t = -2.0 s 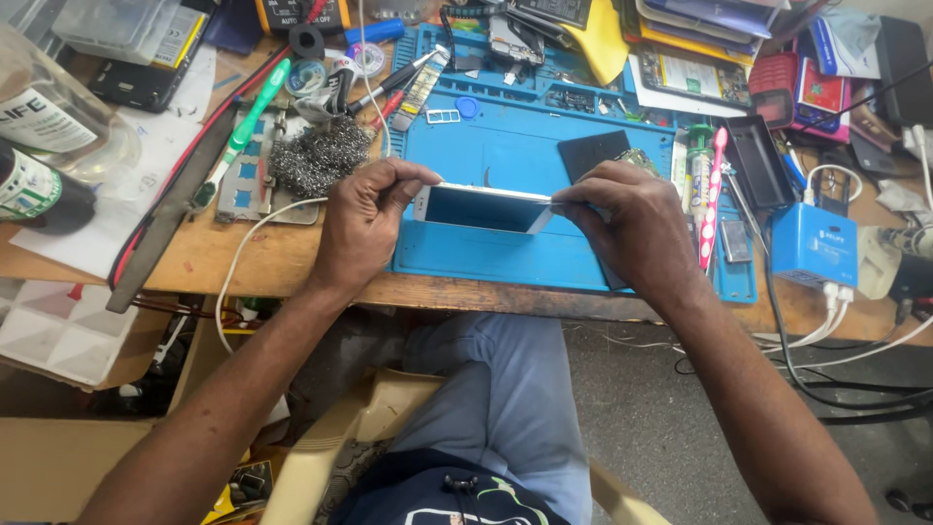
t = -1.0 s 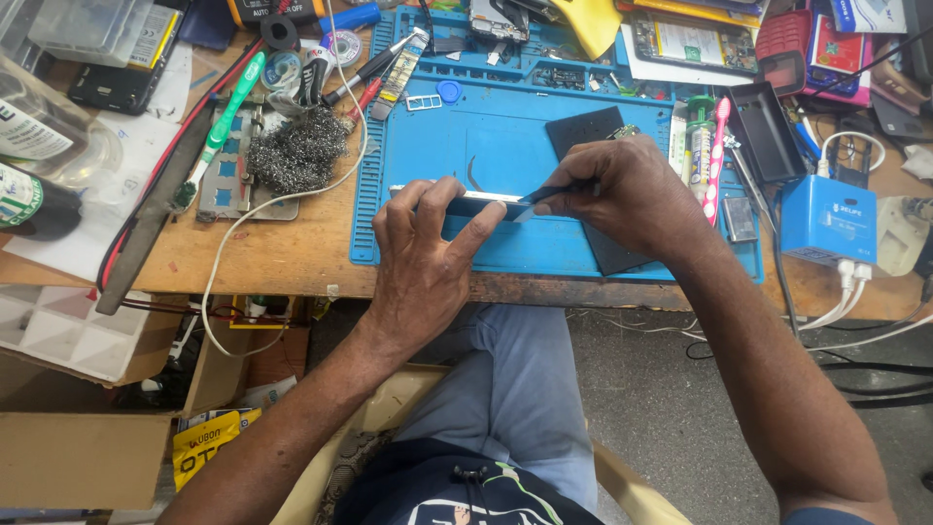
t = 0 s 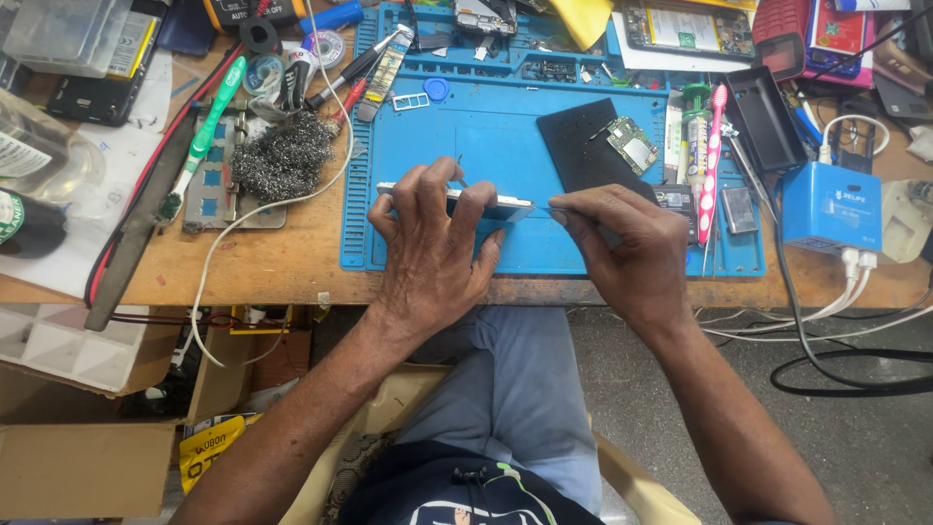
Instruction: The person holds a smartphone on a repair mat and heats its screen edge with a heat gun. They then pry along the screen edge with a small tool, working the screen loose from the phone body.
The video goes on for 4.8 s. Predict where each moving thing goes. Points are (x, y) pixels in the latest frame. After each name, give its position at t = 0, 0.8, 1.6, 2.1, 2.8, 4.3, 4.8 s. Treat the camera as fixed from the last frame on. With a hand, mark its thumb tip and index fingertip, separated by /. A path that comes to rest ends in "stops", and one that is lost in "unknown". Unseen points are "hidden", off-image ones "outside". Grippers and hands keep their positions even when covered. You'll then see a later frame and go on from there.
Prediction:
white smartphone: (453, 201) (457, 198) (457, 202) (448, 199) (435, 194) (415, 193) (444, 183)
thin dark metal pry card: (551, 213) (508, 226) (507, 227) (508, 209) (488, 181) (439, 175) (493, 118)
left hand: (495, 239)/(490, 195) (485, 256)/(492, 190) (468, 264)/(492, 197) (455, 246)/(468, 179) (391, 162)/(422, 172) (399, 162)/(430, 170) (374, 105)/(441, 104)
right hand: (559, 213)/(555, 196) (533, 230)/(528, 222) (537, 232)/(526, 217) (522, 207)/(521, 202) (479, 184)/(482, 183) (433, 184)/(429, 173) (480, 149)/(486, 139)

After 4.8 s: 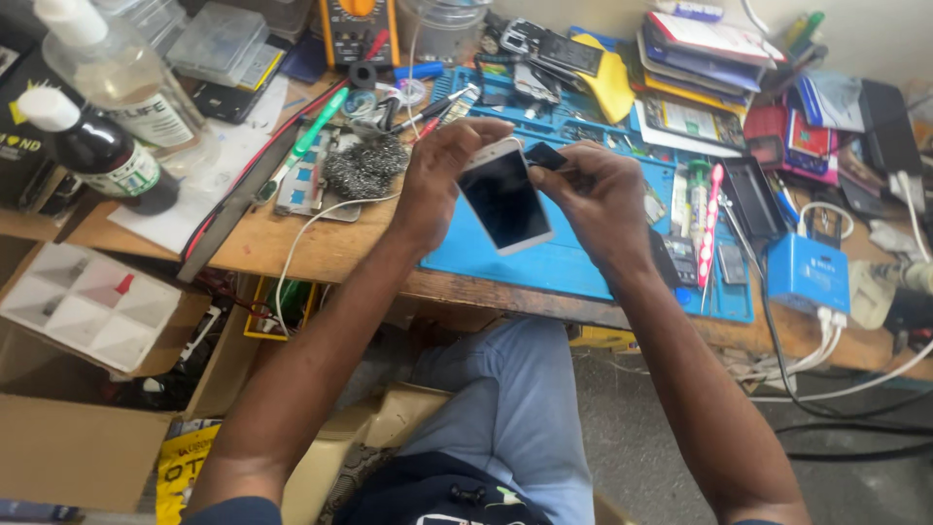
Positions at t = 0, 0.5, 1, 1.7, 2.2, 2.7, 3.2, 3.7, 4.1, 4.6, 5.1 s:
white smartphone: (504, 197) (510, 204) (515, 213) (516, 208) (515, 214) (510, 213) (507, 216) (517, 208) (516, 204) (517, 207) (500, 202)
thin dark metal pry card: (545, 156) (556, 177) (563, 187) (571, 182) (579, 189) (574, 189) (577, 188) (588, 178) (573, 189) (558, 219) (549, 223)
left hand: (467, 130)/(510, 139) (478, 105)/(537, 155) (494, 117)/(541, 168) (474, 120)/(547, 158) (469, 146)/(550, 191) (468, 144)/(540, 188) (465, 153)/(509, 155) (477, 140)/(550, 186) (477, 131)/(548, 176) (491, 115)/(552, 158) (464, 118)/(526, 149)
right hand: (532, 178)/(537, 172) (538, 185)/(544, 188) (542, 194)/(549, 193) (553, 190)/(554, 186) (561, 188)/(559, 193) (564, 187)/(559, 195) (564, 186)/(562, 195) (569, 182)/(570, 184) (556, 192)/(555, 192) (542, 228)/(545, 233) (535, 232)/(539, 238)

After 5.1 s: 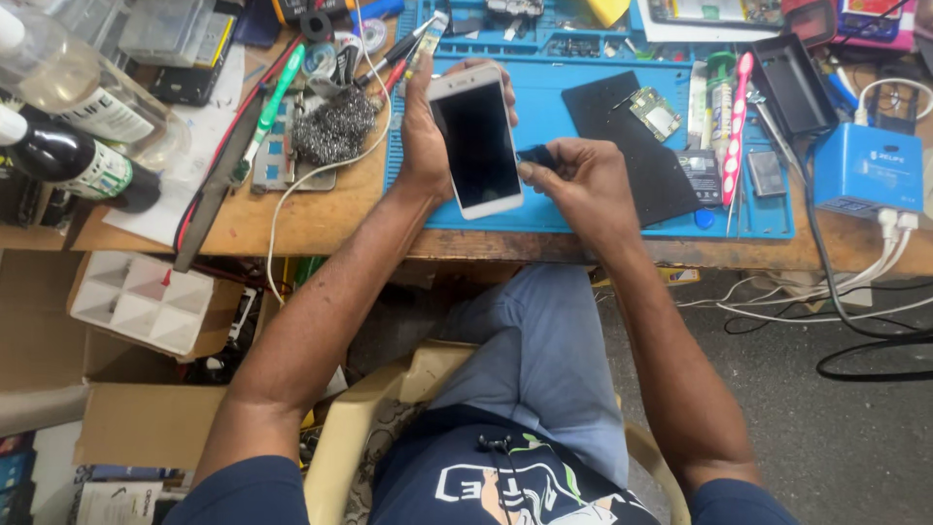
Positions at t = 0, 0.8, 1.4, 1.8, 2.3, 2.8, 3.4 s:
white smartphone: (475, 141) (469, 126) (441, 140) (435, 139) (437, 137) (443, 134) (445, 136)
thin dark metal pry card: (536, 156) (525, 154) (481, 126) (475, 120) (526, 126) (510, 155) (510, 162)
left hand: (417, 51)/(494, 74) (466, 132)/(469, 93) (444, 167)/(451, 136) (461, 184)/(452, 116) (464, 183)/(453, 113) stops
right hand: (522, 169)/(528, 175) (516, 167)/(518, 153) (476, 146)/(487, 137) (472, 134)/(490, 135) (531, 140)/(534, 132) (509, 159)/(505, 144) (499, 165)/(504, 155)

